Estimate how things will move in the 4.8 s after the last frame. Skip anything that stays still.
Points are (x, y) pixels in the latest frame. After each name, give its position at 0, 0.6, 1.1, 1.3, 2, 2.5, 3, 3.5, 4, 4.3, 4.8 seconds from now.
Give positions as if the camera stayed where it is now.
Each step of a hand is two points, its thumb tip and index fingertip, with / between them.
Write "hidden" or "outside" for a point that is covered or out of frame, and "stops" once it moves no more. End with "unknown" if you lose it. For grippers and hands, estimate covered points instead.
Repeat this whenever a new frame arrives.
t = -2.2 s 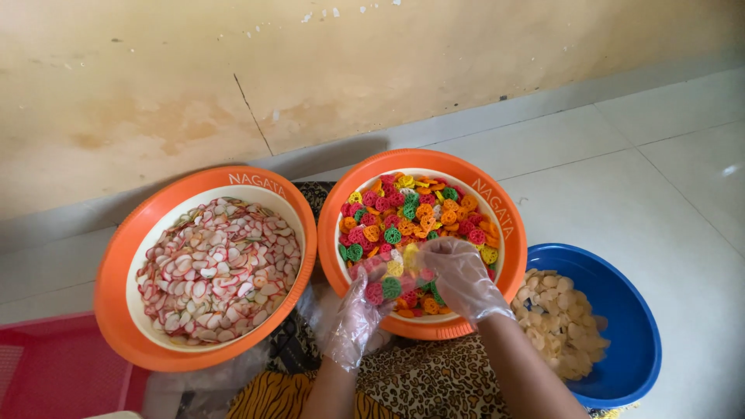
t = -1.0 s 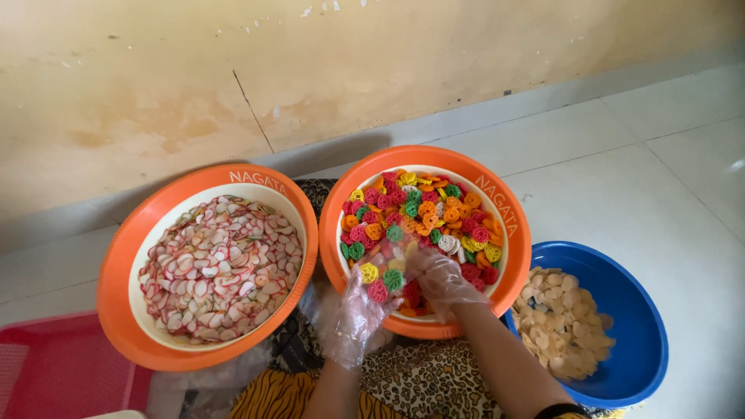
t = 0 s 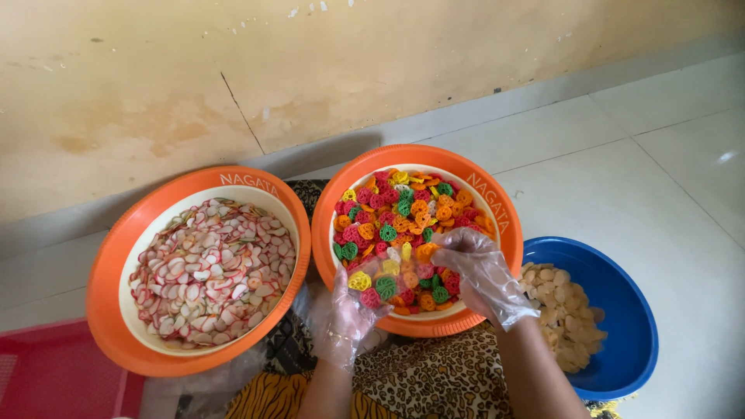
small clear plastic bag of colorful crackers: (377, 280) (376, 284) (382, 277) (389, 273) (392, 271) (395, 280) (400, 276) (404, 269) (394, 269) (400, 268) (391, 272)
orange flower-shaped cracker: (426, 251) (401, 268) (391, 277) (394, 275) (411, 268) (426, 262) (427, 250) (405, 253) (458, 239) hidden hidden
left hand: (339, 270)/(362, 263) (341, 266)/(383, 262) (352, 257)/(383, 254) (365, 258)/(383, 257) (357, 262)/(365, 257) (363, 260)/(400, 260) (421, 301)/(399, 248) (445, 269)/(392, 240) (406, 272)/(393, 257) (406, 270)/(381, 252) (410, 268)/(369, 248)
right hand: (436, 255)/(446, 248) (409, 267)/(407, 260) (402, 254)/(399, 248) (384, 278)/(395, 255) (461, 242)/(471, 243) (432, 260)/(441, 252) (433, 243)/(432, 239) (402, 245)/(400, 240) (469, 230)/(467, 227) (430, 239)/(437, 265) (427, 250)/(423, 258)

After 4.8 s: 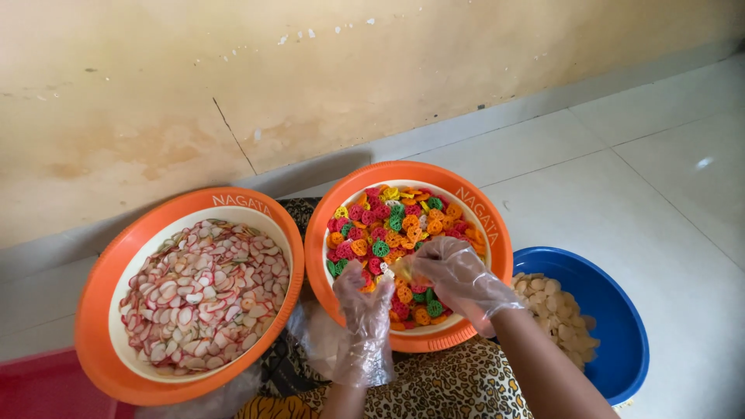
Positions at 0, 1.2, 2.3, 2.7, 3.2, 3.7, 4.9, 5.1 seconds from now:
small clear plastic bag of colorful crackers: (382, 285) (380, 284) (375, 283) (372, 283) (366, 290) (368, 290) (384, 295) (383, 292)
left hand: (400, 281)/(360, 262) (395, 276)/(395, 277) (346, 269)/(377, 261) (352, 264)/(374, 266) (348, 273)/(376, 258) (350, 274)/(376, 264) (368, 275)/(389, 277) (356, 275)/(385, 270)
right hand: (415, 263)/(412, 271) (386, 243)/(380, 233) (392, 269)/(385, 246) (389, 292)/(381, 262) (432, 265)/(426, 248) (446, 283)/(441, 278) (384, 269)/(380, 279) (395, 265)/(394, 277)

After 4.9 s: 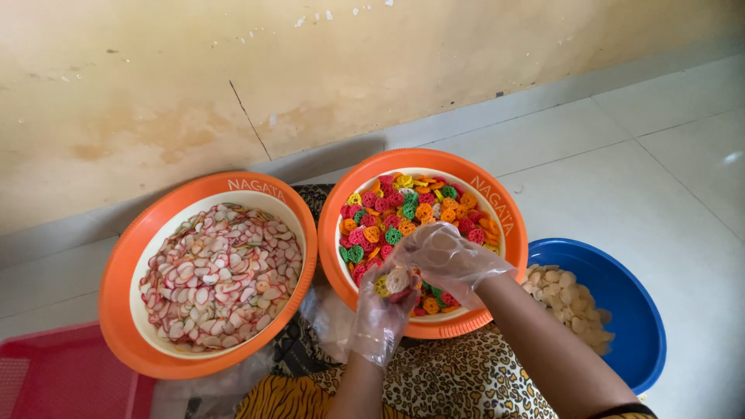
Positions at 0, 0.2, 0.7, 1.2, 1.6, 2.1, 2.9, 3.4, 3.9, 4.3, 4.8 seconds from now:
small clear plastic bag of colorful crackers: (393, 283) (392, 279) (382, 267) (381, 268) (384, 270) (385, 277) (381, 283) (377, 282) (378, 275) stops
white flower-shaped cracker: (397, 280) (393, 277) (380, 265) (377, 268) (380, 270) (384, 274) (379, 282) (376, 279) (382, 268) (379, 273) (374, 272)
white flower-shaped cracker: hidden hidden hidden hidden (423, 215) (400, 262) (380, 263) (382, 264) (385, 267) stops
left hand: (378, 263)/(399, 266) (366, 262)/(395, 258) (381, 273)/(383, 265) (370, 271)/(379, 256) (370, 270)/(385, 258) (361, 266)/(388, 254) (355, 265)/(388, 262) (384, 282)/(392, 272) (375, 279)/(389, 268) (365, 273)/(380, 263) (362, 273)/(381, 263)
right hand: (394, 256)/(389, 267) (405, 252)/(404, 265) (443, 233)/(435, 231) (439, 249)/(431, 243) (422, 219)/(427, 213) (410, 253)/(409, 247) (394, 251)/(382, 256) (412, 248)/(407, 252) (404, 252)/(396, 261) (408, 256)/(392, 271) (444, 262)/(437, 259)

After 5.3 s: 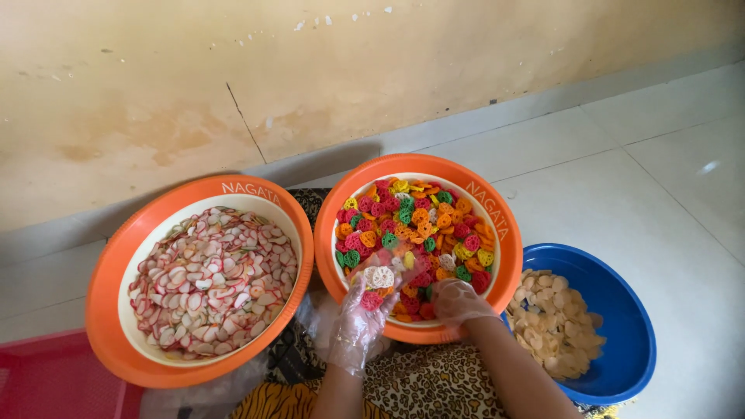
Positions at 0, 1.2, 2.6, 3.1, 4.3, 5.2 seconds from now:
red flower-shaped cracker: hidden hidden hidden (435, 261) (372, 271) (376, 272)
left hand: (362, 278)/(375, 269) (362, 276)/(382, 263) (345, 274)/(375, 268) stops
right hand: (436, 288)/(429, 287) (425, 277)/(394, 279) (424, 269)/(431, 265) (437, 274)/(427, 271) (388, 254)/(373, 265) (424, 284)/(431, 276)

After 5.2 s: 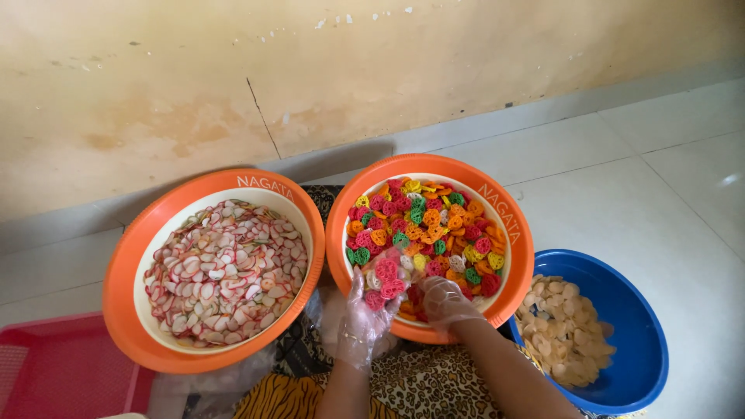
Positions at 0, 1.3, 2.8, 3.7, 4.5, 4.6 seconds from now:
small clear plastic bag of colorful crackers: (384, 280) (387, 282) (417, 335) (370, 350) (306, 374) (291, 384)
orange flower-shaped cracker: hidden (401, 276) hidden (358, 340) (290, 386) hidden
left hand: (355, 269)/(389, 264) (357, 270)/(393, 266) (407, 320)/(401, 297) (379, 332)/(359, 324) (293, 350)/(275, 342) (280, 364)/(259, 348)
right hand: (433, 284)/(440, 276) (410, 269)/(409, 269) (403, 320)/(389, 329) (383, 353)/(374, 335) (301, 375)/(292, 360) (285, 381)/(276, 366)

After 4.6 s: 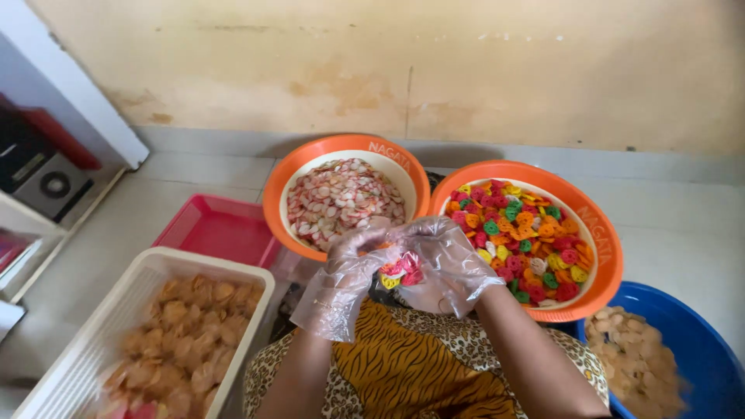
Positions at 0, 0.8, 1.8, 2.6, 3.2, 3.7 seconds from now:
small clear plastic bag of colorful crackers: (397, 268) (105, 411) outside outside stops
left hand: (398, 248)/(387, 232) (99, 393)/(112, 378) outside outside outside/(55, 412) (278, 304)/(273, 287)
right hand: (405, 250)/(399, 242) (104, 388)/(99, 379) (218, 331)/(211, 326) (408, 252)/(405, 244) (387, 250)/(385, 241) (377, 255)/(378, 245)

